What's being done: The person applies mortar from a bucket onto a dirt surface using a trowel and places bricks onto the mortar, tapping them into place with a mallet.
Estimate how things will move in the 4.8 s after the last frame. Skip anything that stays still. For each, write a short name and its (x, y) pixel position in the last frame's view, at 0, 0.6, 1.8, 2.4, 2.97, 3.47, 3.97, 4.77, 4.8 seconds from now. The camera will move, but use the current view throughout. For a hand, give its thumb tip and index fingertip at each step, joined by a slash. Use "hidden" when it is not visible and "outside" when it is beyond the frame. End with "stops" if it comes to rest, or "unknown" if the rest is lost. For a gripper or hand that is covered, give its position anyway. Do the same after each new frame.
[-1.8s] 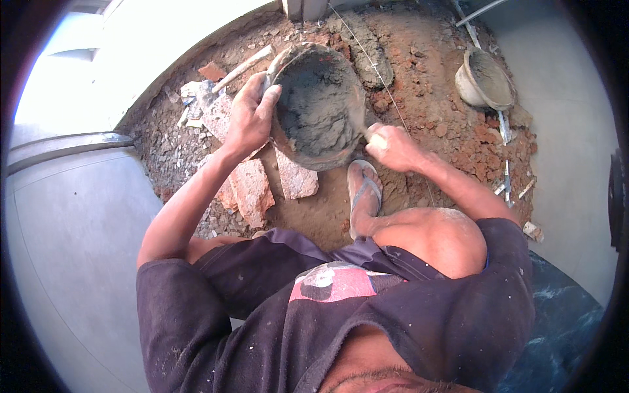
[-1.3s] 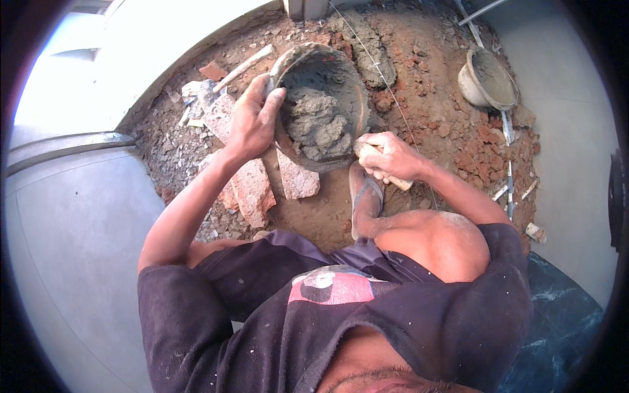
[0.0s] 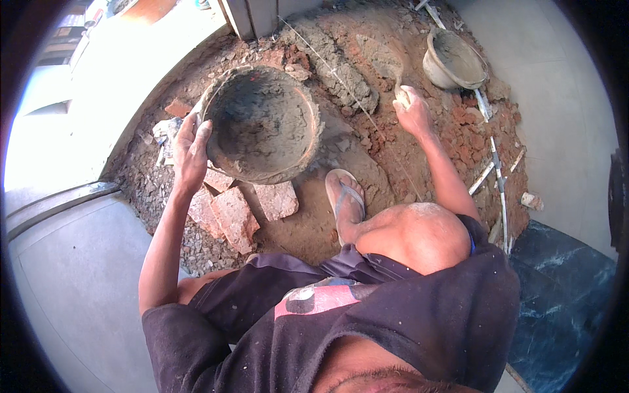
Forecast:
round mortar bucket: (261, 125) (259, 122) (258, 121) (257, 121) (262, 118) (260, 118) (260, 118) (249, 127) (247, 130)
wooden-handled trowel: (395, 75) (378, 82) (381, 91) (377, 73) (357, 79) (347, 67) (372, 81) (292, 132) (261, 160)
left hand: (208, 123)/(205, 107) (208, 120)/(209, 107) (206, 118)/(204, 105) (206, 117)/(205, 106) (207, 110)/(207, 99) (208, 112)/(207, 100) (210, 111)/(209, 102) (200, 130)/(197, 117) (197, 134)/(193, 121)
right hand: (395, 101)/(403, 87) (387, 89)/(393, 87) (393, 100)/(398, 95) (378, 74)/(378, 85) (348, 71)/(352, 82) (343, 60)/(349, 72) (373, 82)/(380, 90) (319, 107)/(314, 100) (321, 99)/(315, 92)

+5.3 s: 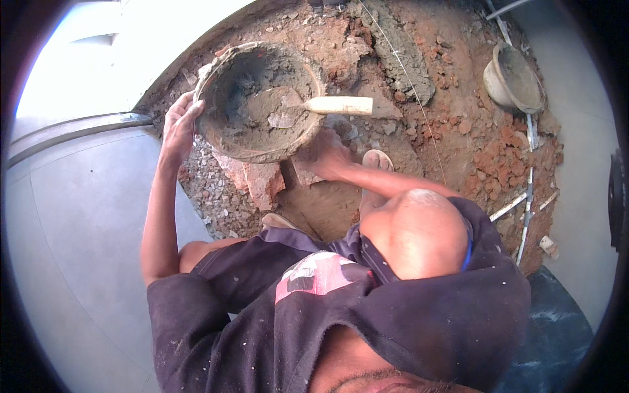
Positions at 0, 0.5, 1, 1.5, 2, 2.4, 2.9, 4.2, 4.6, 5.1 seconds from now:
round mortar bucket: (259, 101) (252, 110) (248, 118) (264, 118) (265, 115) (265, 116) (266, 116) stops
pale reddish brick: (307, 172) (312, 161) (323, 131) (354, 115) (403, 24) (384, 17) stops
left hand: (201, 103)/(206, 93) (195, 113)/(199, 109) (194, 120)/(196, 124) (207, 121)/(208, 123) (211, 116)/(214, 114) (211, 117)/(214, 115) (209, 118)/(212, 117) (212, 113)/(217, 107) stops
right hand: (299, 164)/(318, 127) (295, 171)/(312, 137) (316, 165)/(321, 133) (360, 138)/(359, 106) (402, 39)/(412, 21) (382, 31)/(389, 13) (379, 30)/(382, 13) (374, 24)/(376, 9) stops

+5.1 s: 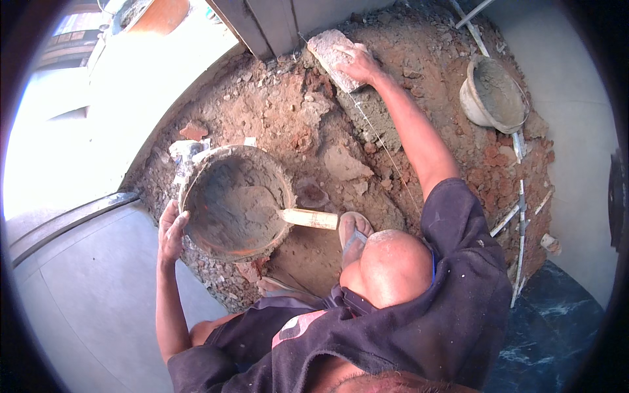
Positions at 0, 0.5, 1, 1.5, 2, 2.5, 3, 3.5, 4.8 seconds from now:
round mortar bucket: (237, 202) (237, 203) (237, 203) (238, 200) (238, 201) (242, 201) (247, 205) (267, 216) (282, 222)
wooden-handled trowel: (278, 212) (278, 212) (278, 212) (278, 212) (278, 212) (284, 212) (318, 219) (413, 95) (355, 18)
left hand: (186, 213)/(190, 205) (185, 214)/(188, 206) (186, 214)/(189, 203) (187, 211)/(191, 203) (187, 210)/(190, 203) (194, 208)/(195, 201) (201, 207)/(193, 187) (236, 224)/(230, 183) (337, 72)/(320, 47)
right hand: (336, 65)/(334, 46) (335, 67)/(334, 47) (336, 65)/(336, 47) (350, 69)/(354, 51) (351, 69)/(355, 52) (315, 233)/(308, 210) (379, 228)/(353, 209) (409, 130)/(399, 113) (344, 27)/(352, 19)

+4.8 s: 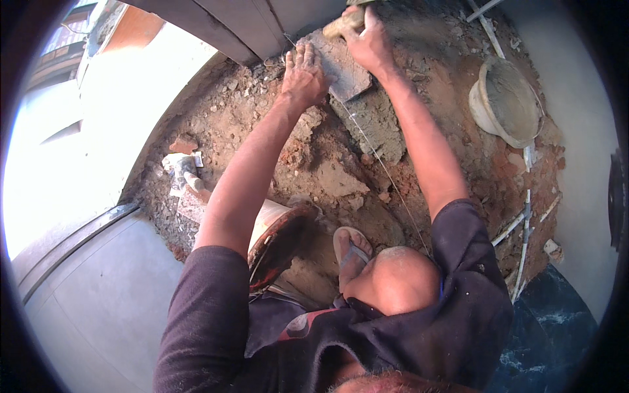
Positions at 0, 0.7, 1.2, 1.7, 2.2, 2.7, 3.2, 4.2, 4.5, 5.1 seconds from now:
round mortar bucket: (275, 241) (275, 241) (275, 241) (275, 241) (270, 240) (280, 204) (284, 211) (291, 224) (288, 233) (283, 219)
wooden-handled trowel: (354, 15) (388, 25) (385, 23) (405, 93) (375, 212) (306, 187) (309, 194) (326, 217) (336, 231) (301, 255)
left hand: (334, 75)/(315, 47) (339, 76)/(318, 46) (338, 77)/(316, 47) (302, 173)/(281, 155) (254, 253)/(246, 243) (238, 204)/(230, 190) (247, 213)/(235, 190) (265, 223)/(250, 211) (277, 237)/(264, 230) (247, 212)/(238, 211)
right hand: (341, 26)/(350, 15) (355, 47)/(363, 33) (354, 48)/(363, 31) (392, 130)/(402, 114) (391, 249)/(397, 227) (331, 208)/(331, 197) (337, 216)/(339, 204) (357, 246)/(363, 235) (341, 244)/(349, 238) (308, 273)/(310, 264)

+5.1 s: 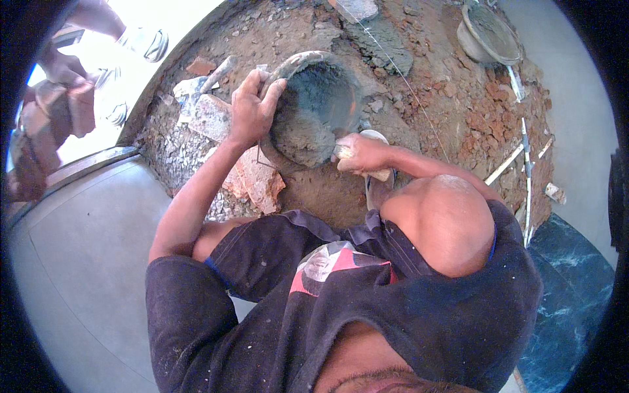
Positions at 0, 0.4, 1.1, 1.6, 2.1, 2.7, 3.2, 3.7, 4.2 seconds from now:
round mortar bucket: (310, 109) (306, 102) (296, 105) (297, 102) (300, 101) (303, 101) (308, 102) (317, 103) (305, 107)
wooden-handled trowel: (329, 149) (349, 141) (428, 93) (344, 86) (294, 107) (312, 108) (334, 99) (357, 90) (345, 129)
left hand: (282, 82)/(269, 88) (265, 78)/(256, 82) (250, 80)/(249, 77) (263, 83)/(253, 71) (272, 77)/(266, 66) (276, 75)/(270, 61) (288, 73)/(280, 59) (310, 77)/(298, 61) (288, 84)/(282, 67)
right hand: (339, 169)/(338, 164) (370, 168)/(373, 162) (436, 111)/(443, 101) (372, 123)/(370, 101) (333, 127)/(328, 116) (349, 118)/(345, 110) (374, 119)/(364, 106) (380, 113)/(378, 100) (353, 151)/(354, 142)

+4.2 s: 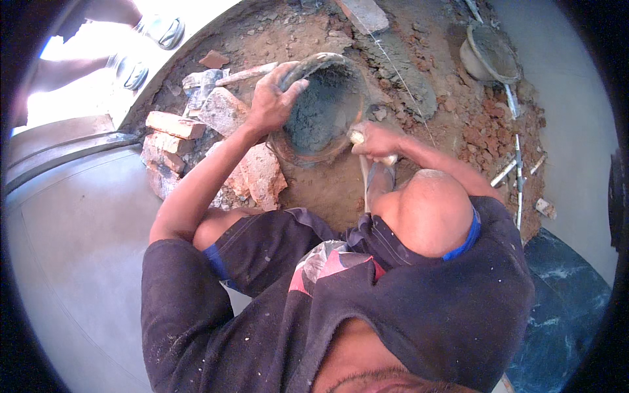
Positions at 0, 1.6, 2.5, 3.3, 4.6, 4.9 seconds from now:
wooden-handled trowel: (351, 134) (364, 125) (334, 141) (444, 117) (356, 90) (312, 108)
left hand: (305, 82)/(300, 66) (330, 92)/(323, 72) (296, 77)/(291, 65) (284, 73)/(281, 62) (287, 66)/(285, 59) (291, 69)/(289, 60)
right hand: (357, 154)/(359, 147) (384, 134)/(387, 130) (352, 166)/(344, 157) (446, 145)/(455, 133) (377, 124)/(380, 109) (334, 126)/(330, 119)

